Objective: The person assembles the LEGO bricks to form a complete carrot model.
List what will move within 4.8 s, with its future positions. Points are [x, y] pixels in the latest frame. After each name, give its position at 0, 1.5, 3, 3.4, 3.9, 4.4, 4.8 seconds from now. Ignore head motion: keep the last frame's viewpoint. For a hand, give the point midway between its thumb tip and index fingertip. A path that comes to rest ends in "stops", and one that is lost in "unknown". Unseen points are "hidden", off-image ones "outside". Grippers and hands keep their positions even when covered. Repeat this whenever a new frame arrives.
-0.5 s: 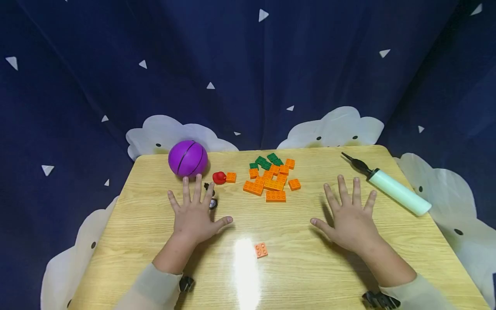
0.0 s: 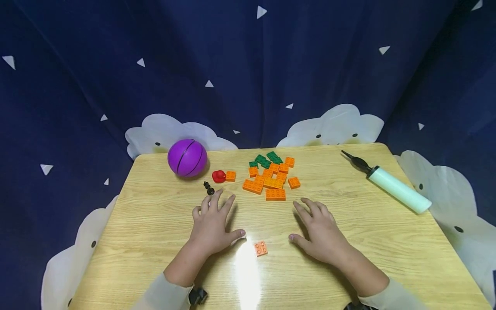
small square orange brick: [261, 249] [262, 243] [273, 215] stops
left hand: [242, 213] [260, 245] [272, 217] stops
right hand: [294, 218] [268, 241] [279, 215] [281, 210] [284, 196] stops

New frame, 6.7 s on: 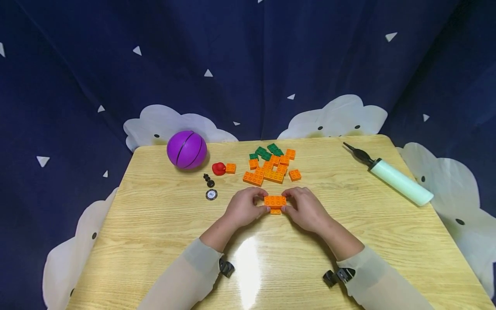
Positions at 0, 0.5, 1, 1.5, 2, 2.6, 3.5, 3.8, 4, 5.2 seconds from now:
long yellow-orange brick: [274, 177] [274, 177] [274, 177] [274, 177] [274, 177] [274, 177] [273, 177] [275, 181] [276, 182] [282, 191]
right hand: [284, 201] [284, 204] [284, 205] [284, 206] [283, 203] [284, 187] [281, 181] [282, 187] [283, 187] [286, 189]

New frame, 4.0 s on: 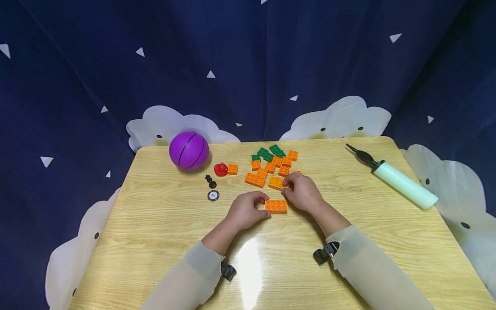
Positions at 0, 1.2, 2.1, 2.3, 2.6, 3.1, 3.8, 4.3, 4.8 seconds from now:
long yellow-orange brick: [278, 183] [284, 193] [285, 202] stops
right hand: [285, 189] [288, 191] [288, 200] [288, 202] [289, 202] [288, 203] [288, 204] [292, 203] [293, 202]

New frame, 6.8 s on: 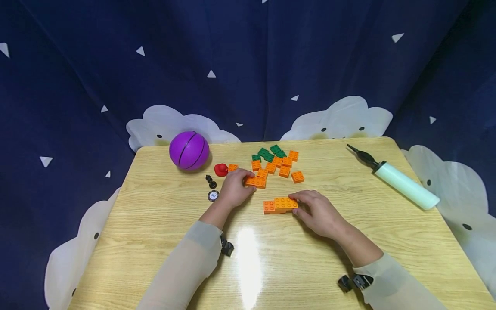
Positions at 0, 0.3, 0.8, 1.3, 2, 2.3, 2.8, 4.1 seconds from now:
long orange brick: [256, 182] [257, 184] [255, 189] [257, 193] [261, 198] [263, 202] stops
left hand: [257, 182] [257, 185] [256, 189] [257, 193] [261, 199] [264, 202] [268, 205] [269, 203]

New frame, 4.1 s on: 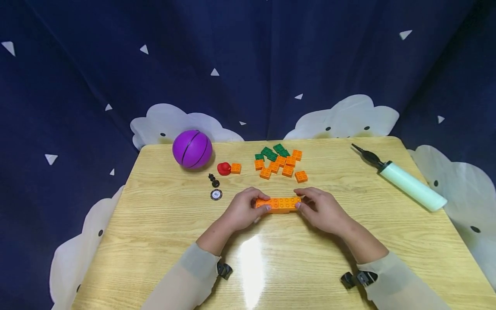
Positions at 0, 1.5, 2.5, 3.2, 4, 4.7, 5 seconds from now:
small square orange brick: [301, 177] [302, 176] [302, 181] [301, 186] [298, 192] [297, 199] [296, 200]
right hand: [297, 197] [303, 175] [304, 179] [303, 185] [299, 192] [298, 199] [298, 200]

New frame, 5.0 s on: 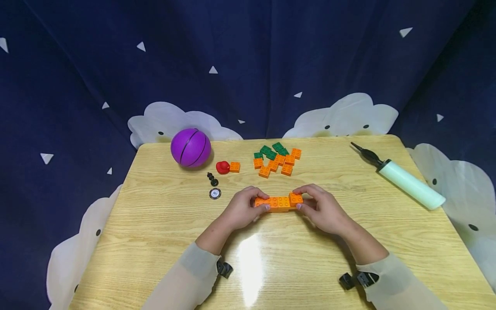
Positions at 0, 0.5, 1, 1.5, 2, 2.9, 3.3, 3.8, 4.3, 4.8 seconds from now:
small square orange brick: [287, 170] [287, 170] [287, 170] [287, 170] [287, 170] [287, 170] [287, 170] [287, 173] [288, 177] [289, 180]
right hand: [297, 199] [297, 202] [297, 202] [297, 194] [295, 186] [293, 176] [290, 171] [291, 174] [292, 176] [292, 180]

